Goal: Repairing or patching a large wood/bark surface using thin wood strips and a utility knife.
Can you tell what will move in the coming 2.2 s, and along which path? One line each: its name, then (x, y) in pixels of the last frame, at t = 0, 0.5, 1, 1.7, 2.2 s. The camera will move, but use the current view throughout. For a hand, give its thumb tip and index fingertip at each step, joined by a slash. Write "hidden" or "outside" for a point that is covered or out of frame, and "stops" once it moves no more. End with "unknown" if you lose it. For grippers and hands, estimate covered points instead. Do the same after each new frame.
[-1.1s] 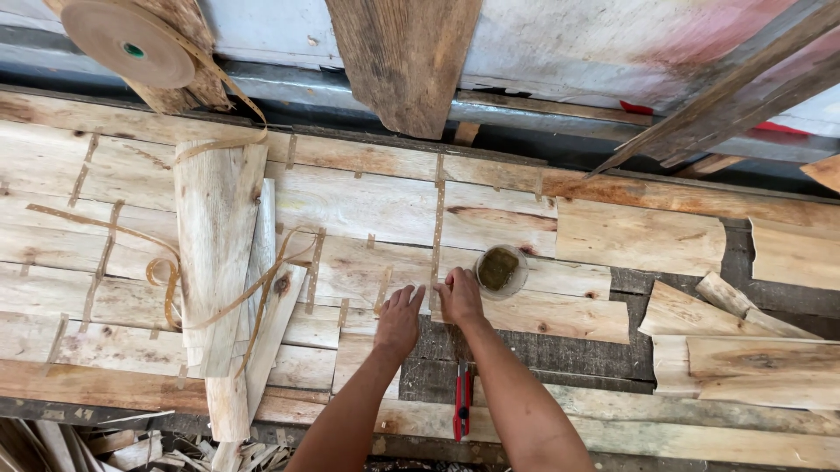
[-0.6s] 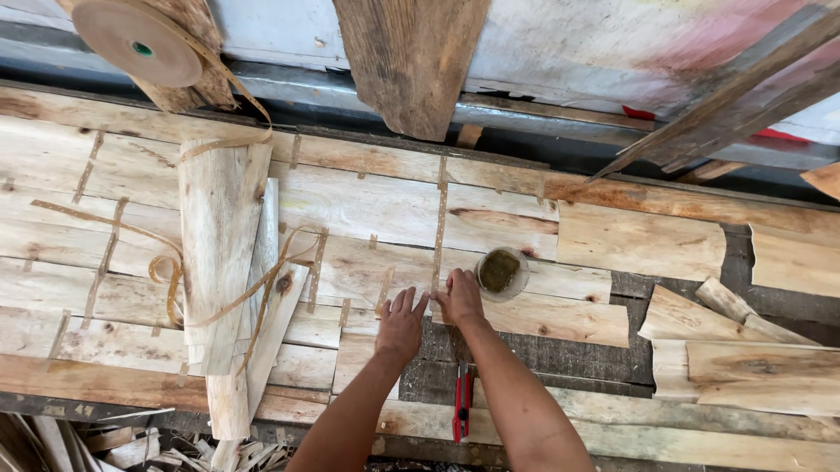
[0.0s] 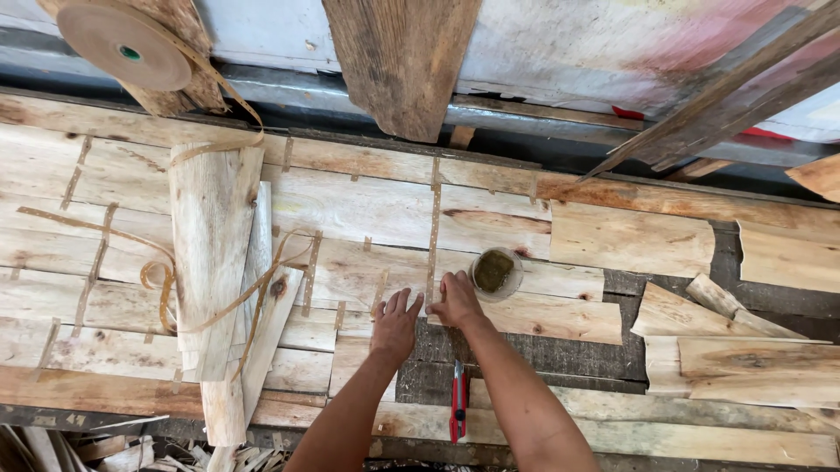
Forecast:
left hand: (408, 325)/(419, 293) (404, 328)/(424, 292) (408, 324)/(424, 292) (416, 326)/(424, 298) (405, 339)/(401, 320)
right hand: (426, 310)/(444, 291) (426, 310)/(442, 289) (429, 268)/(444, 280) (446, 310)/(445, 295) (445, 332)/(455, 338)

